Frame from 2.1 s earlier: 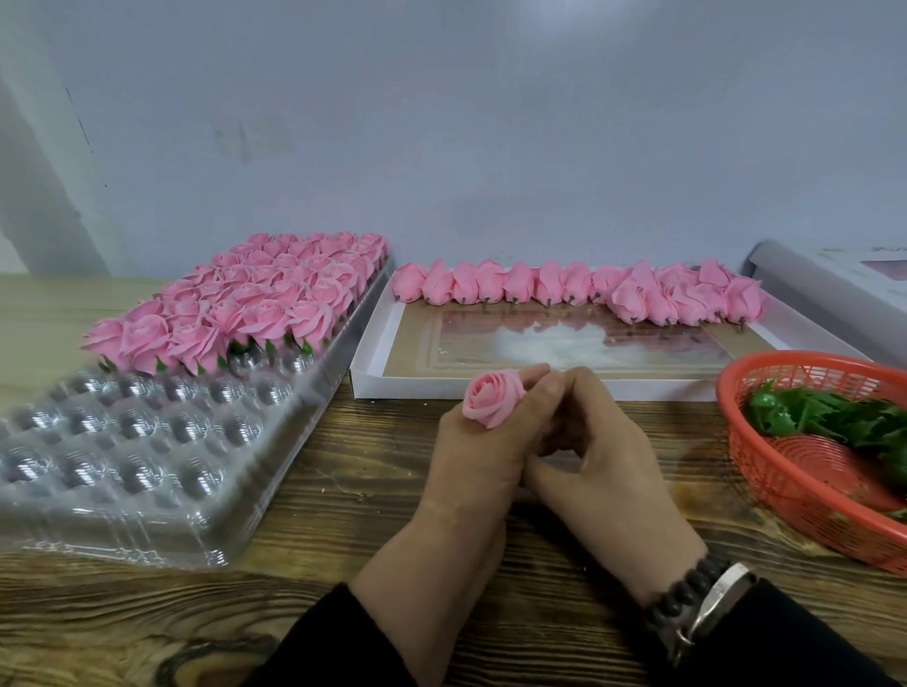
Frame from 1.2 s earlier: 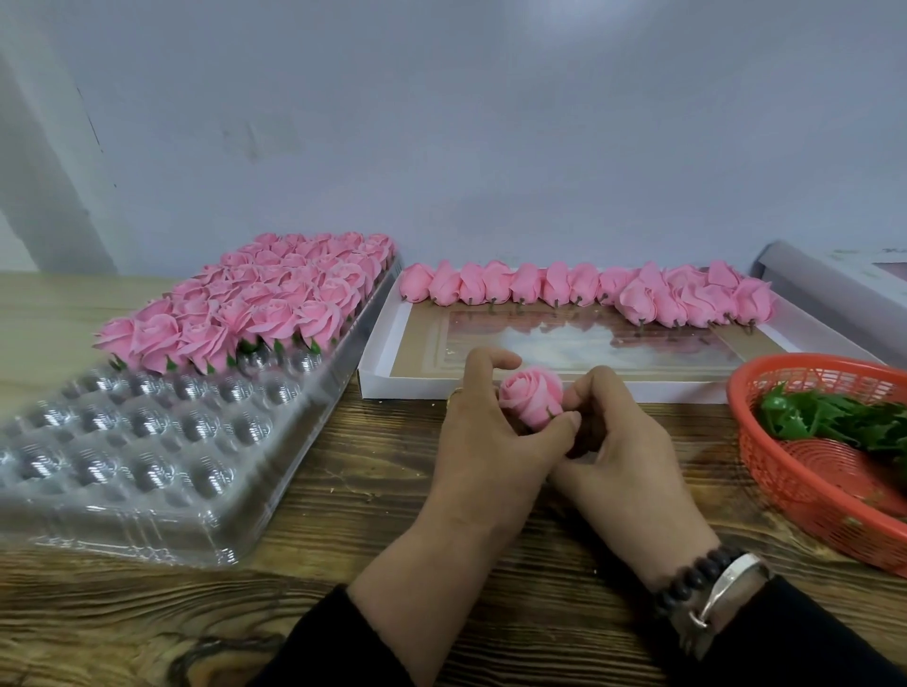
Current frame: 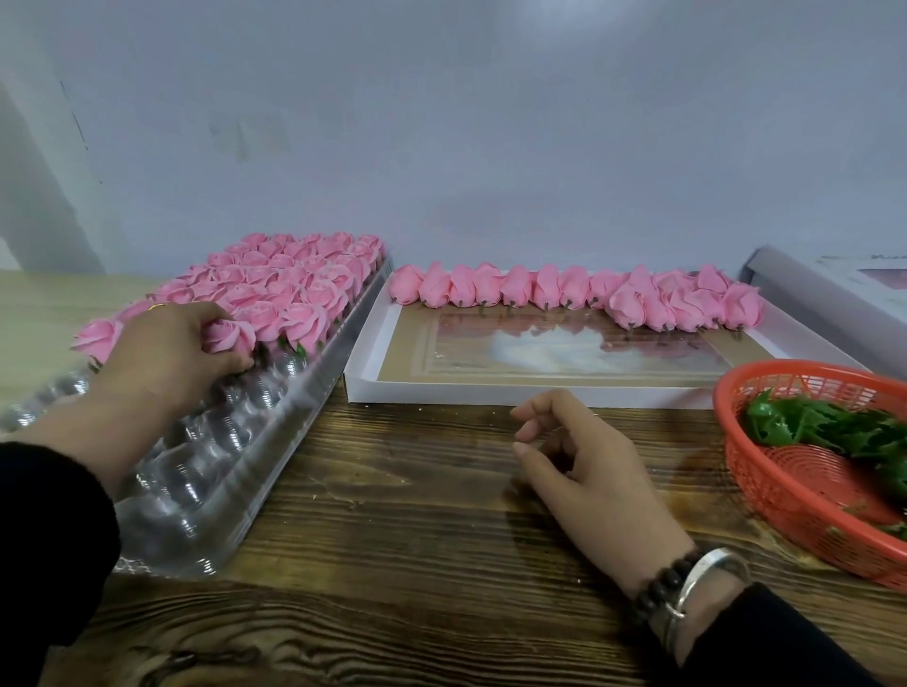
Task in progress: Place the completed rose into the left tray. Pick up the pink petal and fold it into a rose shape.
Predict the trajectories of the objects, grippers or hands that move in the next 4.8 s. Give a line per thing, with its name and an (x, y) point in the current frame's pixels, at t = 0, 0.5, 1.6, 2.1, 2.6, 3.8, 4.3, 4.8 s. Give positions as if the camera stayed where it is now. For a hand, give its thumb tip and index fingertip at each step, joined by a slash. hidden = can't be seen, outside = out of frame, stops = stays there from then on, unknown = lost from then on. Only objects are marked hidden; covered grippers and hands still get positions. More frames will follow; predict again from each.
pink foam rose: (230, 337) (253, 339) (238, 350) stops
pink foam rose: (625, 306) (625, 306) (625, 306) (637, 312) (597, 285) (577, 410) (527, 444) (510, 426)
left hand: (246, 357)/(238, 334) (254, 365)/(242, 364) (543, 291)/(533, 295) (637, 295)/(619, 303) (586, 286)/(596, 290) (606, 476)/(555, 420) (579, 413)/(603, 432) (570, 383)/(579, 414)
right hand: (510, 446)/(506, 427) (506, 446)/(504, 428) (530, 414)/(548, 440) unknown

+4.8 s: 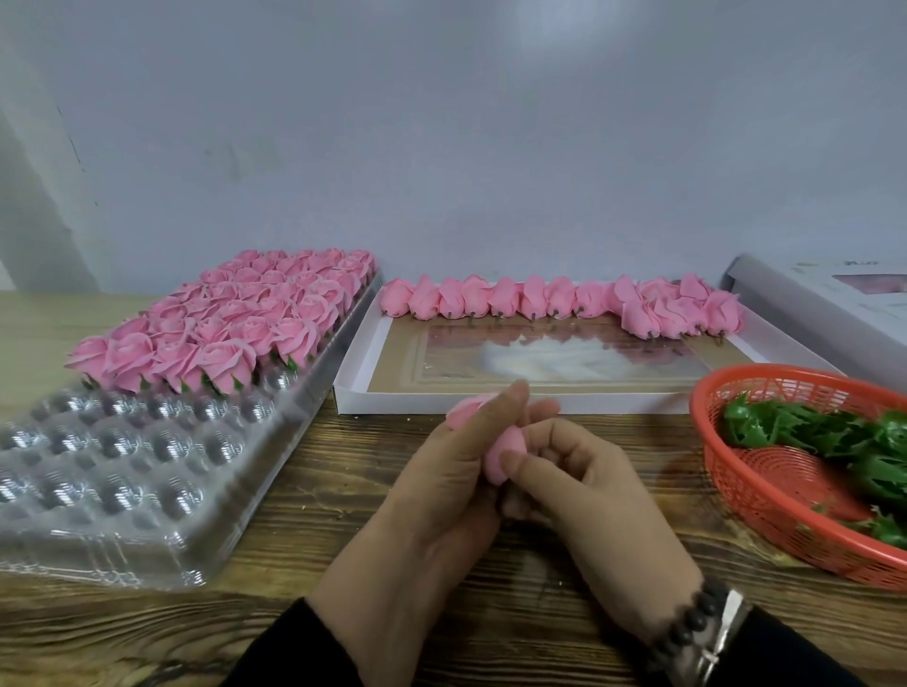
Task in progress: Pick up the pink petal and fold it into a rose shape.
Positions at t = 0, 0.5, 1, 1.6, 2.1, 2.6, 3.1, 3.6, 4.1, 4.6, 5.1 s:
pink foam rose: (489, 433) (487, 433) (465, 426) (467, 419) (461, 416) (459, 415) (441, 409) (414, 403) (440, 405) (459, 410) (451, 407)
green plastic calyx: hidden hidden hidden hidden hidden (742, 421) (679, 329) (479, 453) (484, 446) (499, 439) (492, 437)
left hand: (546, 390)/(556, 420) (549, 389)/(544, 434) (520, 396)/(535, 421) (512, 400)/(511, 449) (510, 399)/(506, 450) (508, 396)/(506, 447) (490, 385)/(495, 437) (445, 368)/(471, 375) (470, 366)/(491, 407) (494, 372)/(504, 409) (486, 368)/(489, 404)
right hand: (480, 458)/(493, 461) (481, 454)/(484, 463) (509, 443)/(500, 447) (721, 423)/(713, 401) (723, 415)/(722, 406) (753, 426)/(738, 368) (627, 325)/(634, 304) (462, 485)/(461, 432) (463, 476)/(459, 425) (476, 468)/(471, 421) (475, 471)/(455, 406)

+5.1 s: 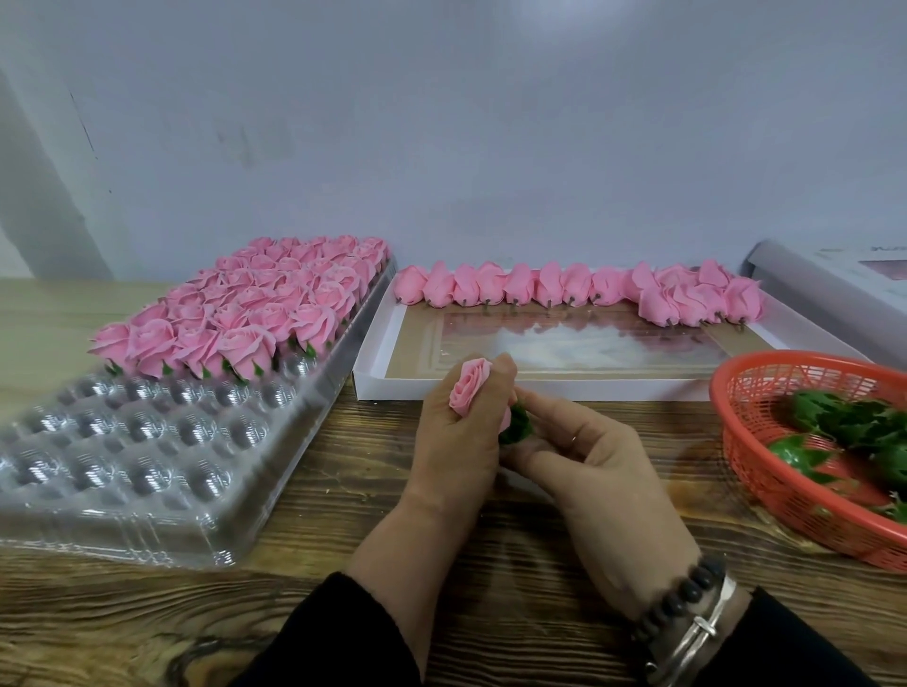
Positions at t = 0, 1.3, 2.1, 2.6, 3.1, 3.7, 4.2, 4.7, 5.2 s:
pink foam rose: (476, 392) (487, 395) (484, 391) (495, 400) (541, 432) (570, 391) (564, 387) (560, 393) (558, 386)
green plastic calyx: (516, 422) (530, 417) (525, 420) hidden hidden (532, 405) (518, 390) (527, 399) (512, 385)
left hand: (510, 353)/(512, 390) (513, 360)/(544, 375) (516, 357)/(551, 360) (530, 398)/(488, 314) (577, 466)/(516, 312) (526, 399)/(551, 383) (503, 387)/(532, 371) (529, 415)/(560, 373) (532, 406)/(554, 371)
right hand: (499, 456)/(479, 391) (506, 428)/(497, 383) (516, 452)/(491, 376) (513, 429)/(521, 355) (519, 459)/(508, 402) (584, 399)/(584, 386) (563, 394)/(576, 389) (556, 389)/(572, 396) (557, 393)/(573, 401)

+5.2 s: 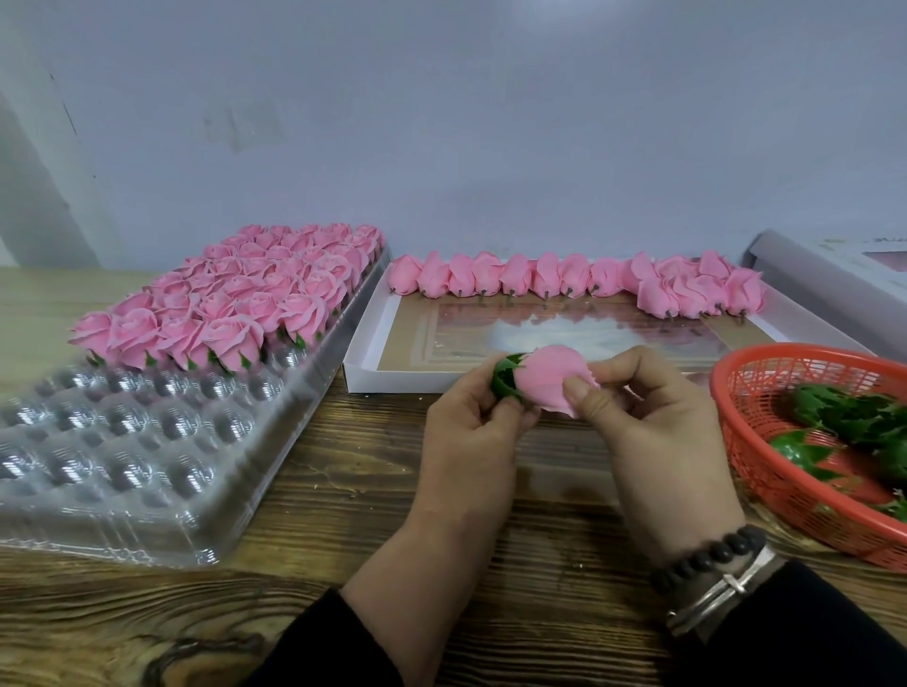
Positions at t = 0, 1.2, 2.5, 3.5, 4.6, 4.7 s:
pink foam rose: (554, 380) (544, 386) (466, 392) (516, 412) (546, 441) (567, 422)
green plastic calyx: (506, 378) (505, 376) (509, 421) hidden hidden hidden
left hand: (527, 400)/(550, 363) (523, 395)/(543, 359) (532, 364)/(534, 376) (537, 414)/(550, 412) (580, 440)/(601, 449) (573, 438)/(603, 433)
right hand: (553, 386)/(570, 395) (546, 389)/(565, 401) (469, 440)/(507, 398) (493, 445)/(478, 380) (531, 370)/(487, 381) (502, 377)/(478, 400)

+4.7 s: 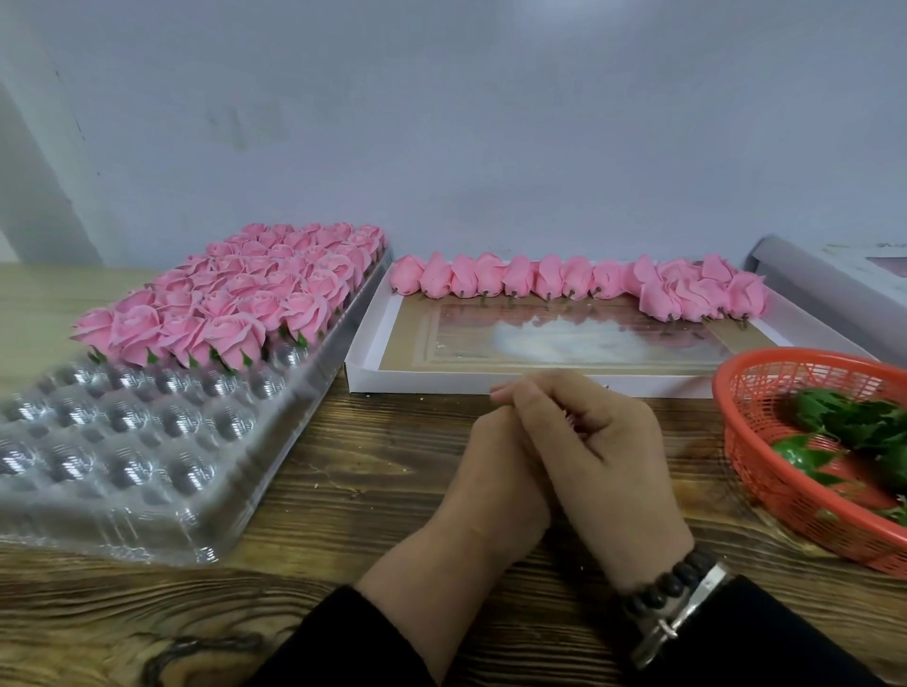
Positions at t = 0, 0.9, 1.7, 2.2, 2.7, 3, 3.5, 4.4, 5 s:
pink foam rose: (570, 424) (571, 430) (565, 430) (562, 430) (503, 392) (510, 395) (552, 389) (427, 336) (291, 324)
left hand: (575, 440)/(605, 436) (582, 423)/(616, 417) (573, 422)/(607, 427) (586, 444)/(607, 444) (551, 399)/(559, 393) (550, 413)/(550, 387) (602, 461)/(516, 310) (459, 347)/(450, 324) (296, 347)/(289, 324)
right hand: (505, 378)/(480, 400) (522, 393)/(482, 396) (527, 381)/(483, 374) (498, 420)/(468, 387) (502, 420)/(515, 373) (495, 426)/(498, 392) (532, 403)/(537, 387) (539, 399)/(536, 386) (521, 425)/(518, 404)

